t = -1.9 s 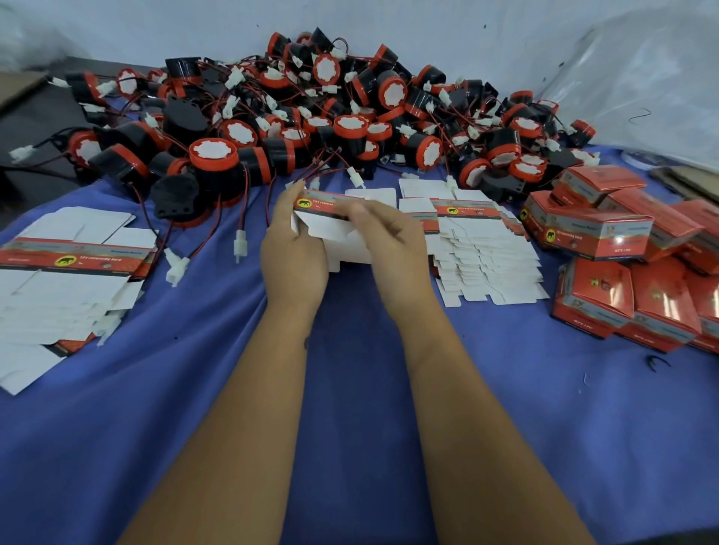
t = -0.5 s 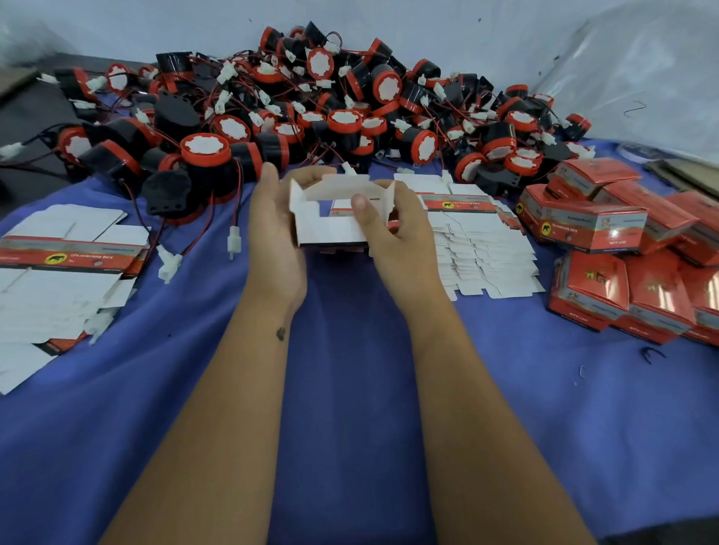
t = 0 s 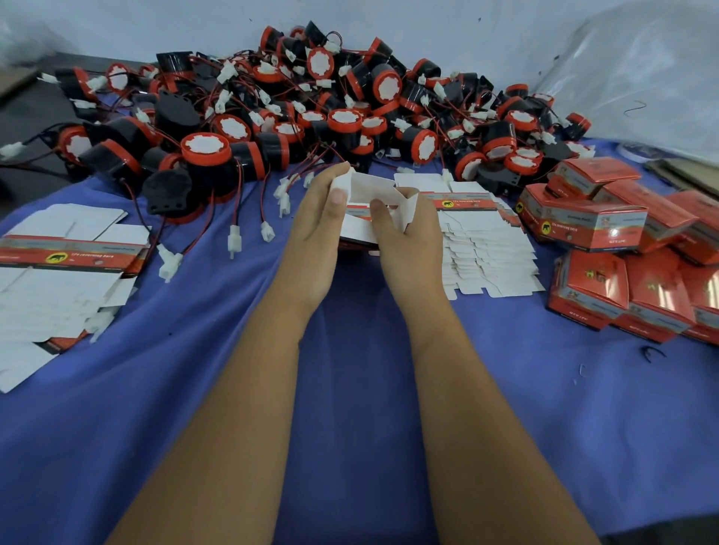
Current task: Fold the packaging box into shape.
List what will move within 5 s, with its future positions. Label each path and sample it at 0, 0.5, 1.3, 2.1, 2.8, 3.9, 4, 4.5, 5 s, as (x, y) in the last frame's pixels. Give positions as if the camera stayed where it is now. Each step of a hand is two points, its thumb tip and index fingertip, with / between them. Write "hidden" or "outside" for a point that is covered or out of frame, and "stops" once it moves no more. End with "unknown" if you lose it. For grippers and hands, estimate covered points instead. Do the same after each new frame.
red and white packaging box: (368, 214) (366, 213) (362, 215) (343, 208) (347, 212) (347, 195) (357, 189) (367, 192) (382, 211)
left hand: (339, 184)/(354, 162) (345, 194)/(357, 165) (314, 176)/(356, 164) (315, 191)/(321, 163) (334, 208)/(337, 169) (340, 207)/(294, 169) (351, 224)/(313, 170) (370, 228)/(337, 174) (381, 243)/(358, 185)
right hand: (376, 198)/(382, 189) (380, 188)/(369, 186) (372, 184)/(376, 187) (362, 203)/(364, 167) (367, 203)/(365, 175) (376, 211)/(386, 196) (375, 215)/(387, 177) (372, 207)/(380, 181) (398, 225)/(400, 197)

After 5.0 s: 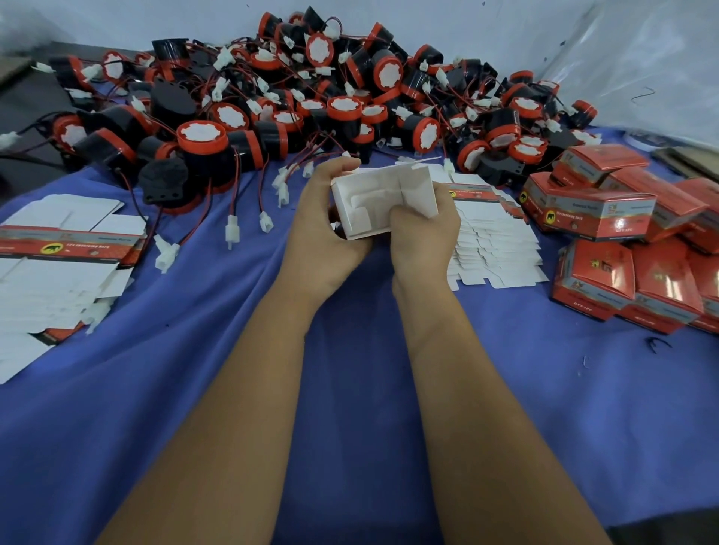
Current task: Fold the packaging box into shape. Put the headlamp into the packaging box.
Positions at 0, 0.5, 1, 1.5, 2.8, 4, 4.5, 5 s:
red and white packaging box: (382, 200) (367, 195) (343, 214) (371, 221) stops
black and red wired headlamp: (246, 149) (246, 149) (243, 147) (257, 131) (315, 165) (349, 167) (341, 168) (364, 186)
left hand: (382, 233)/(357, 172) (367, 225)/(337, 163) (264, 226)/(266, 220) (280, 176)/(308, 154) (267, 150)/(308, 147) (358, 185)/(323, 131) (352, 177)/(325, 133) (369, 209)/(350, 157)
right hand: (399, 214)/(401, 185) (383, 211)/(387, 195) (371, 191)/(385, 191) (340, 191)/(329, 207) (391, 182)/(394, 163) (454, 150)/(445, 148) (412, 163)/(411, 145) (408, 159)/(408, 154)

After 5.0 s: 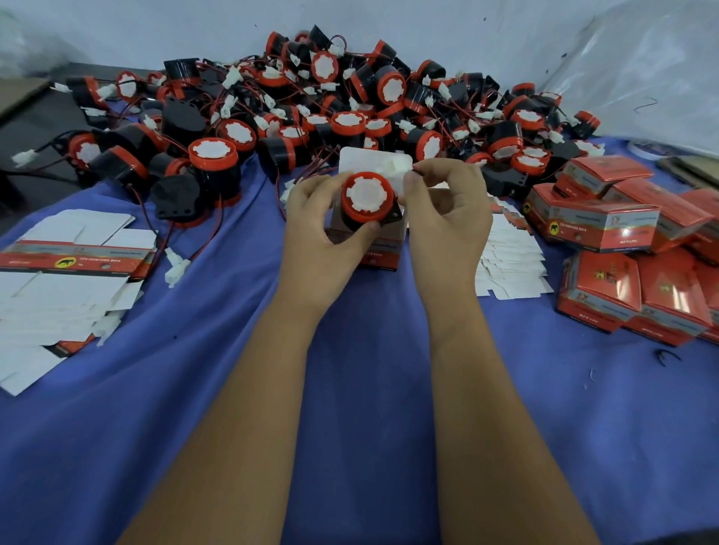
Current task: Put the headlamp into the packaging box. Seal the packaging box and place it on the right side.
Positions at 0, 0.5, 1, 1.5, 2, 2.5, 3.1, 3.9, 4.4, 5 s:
red and white packaging box: (376, 238) (375, 234) (378, 233) (377, 230) (370, 231) (368, 234) (359, 227) (357, 235) (356, 239) (355, 231)
black and red wired headlamp: (367, 201) (361, 207) (365, 214) (362, 233) (355, 235) (357, 236) (345, 229) hidden hidden hidden
left hand: (373, 222)/(354, 172) (363, 228)/(334, 185) (369, 214)/(348, 184) (372, 225)/(366, 206) (370, 229)/(362, 198) (372, 236)/(369, 197) (357, 218)/(335, 189) (339, 220)/(338, 195) (327, 215)/(339, 200) (340, 233)/(348, 197)
right hand: (410, 174)/(410, 170) (402, 185)/(396, 198) (419, 175)/(412, 185) (428, 165)/(394, 193) (402, 202)/(397, 183) (382, 204)/(382, 182) (381, 221)/(392, 181) (372, 221)/(374, 192) (379, 224)/(372, 212) (361, 236)/(369, 205)

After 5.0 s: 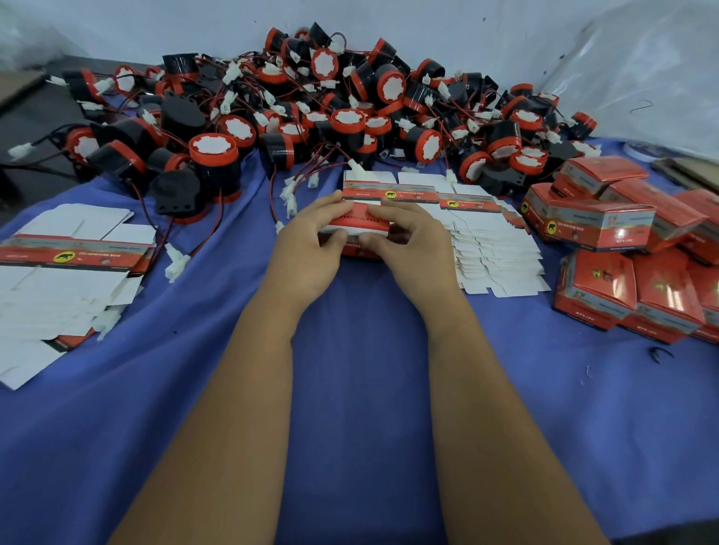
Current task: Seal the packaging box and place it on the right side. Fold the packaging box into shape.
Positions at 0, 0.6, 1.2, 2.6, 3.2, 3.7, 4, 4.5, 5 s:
red and white packaging box: (357, 227) (356, 230) (359, 228) (358, 222) (351, 214) (408, 215) (592, 223) (630, 216) (621, 221)
left hand: (340, 230)/(349, 194) (338, 221)/(338, 201) (355, 221)/(355, 207) (350, 233)/(364, 214) (352, 235)/(372, 220) (398, 226)/(400, 185) (547, 238)/(560, 206) (579, 252)/(604, 258) (362, 212)/(389, 196)
right hand: (361, 234)/(370, 203) (375, 220)/(374, 203) (385, 221)/(379, 234) (376, 231)/(379, 223) (372, 243)/(374, 235) (401, 237)/(418, 196) (562, 236)/(591, 209) (620, 227)/(665, 193) (402, 215)/(416, 184)

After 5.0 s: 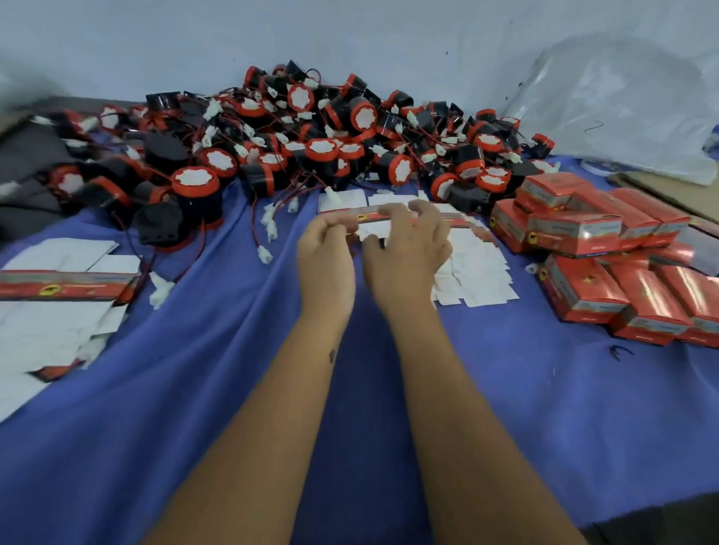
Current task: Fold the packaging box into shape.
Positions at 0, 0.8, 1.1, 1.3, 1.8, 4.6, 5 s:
red and white packaging box: (359, 216) (347, 224) (350, 224) (348, 225) (321, 226) (331, 235) (341, 231)
left hand: (337, 234)/(359, 220) (322, 250)/(330, 221) (323, 253)/(326, 232) (325, 249)/(324, 226) (316, 226)/(298, 196) (317, 234)/(324, 199) (299, 205)/(318, 192)
right hand: (375, 235)/(386, 207) (342, 252)/(340, 236) (370, 250)/(368, 230) (370, 233)/(368, 237) (334, 217)/(334, 222) (346, 221)/(344, 199) (372, 199)/(344, 201)

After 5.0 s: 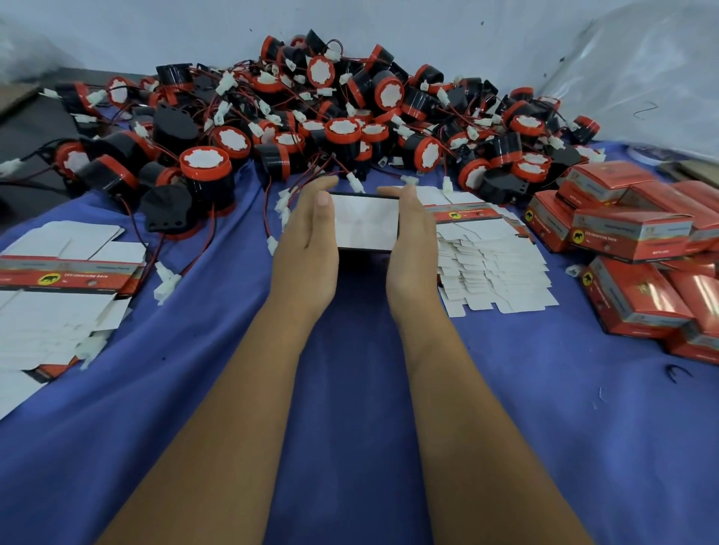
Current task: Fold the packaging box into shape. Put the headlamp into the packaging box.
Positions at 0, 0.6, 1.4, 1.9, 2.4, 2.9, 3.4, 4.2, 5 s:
red and white packaging box: (365, 222) (365, 221) (376, 214) (376, 214) (376, 214) (376, 214) (349, 200) (343, 197) (347, 202)
black and red wired headlamp: (272, 162) (272, 162) (267, 225) (275, 254) (327, 212) (441, 188) (457, 187) (349, 211) (346, 222)
left hand: (319, 192)/(340, 177) (275, 234)/(297, 204) (269, 210)/(276, 218) unknown
right hand: (402, 187)/(369, 189) (379, 226)/(379, 205) (319, 203)/(303, 194) (294, 254)/(288, 245) (341, 211)/(336, 199) (453, 161)/(427, 164) (469, 159)/(454, 173) (357, 242)/(350, 184) (347, 229)/(338, 222)

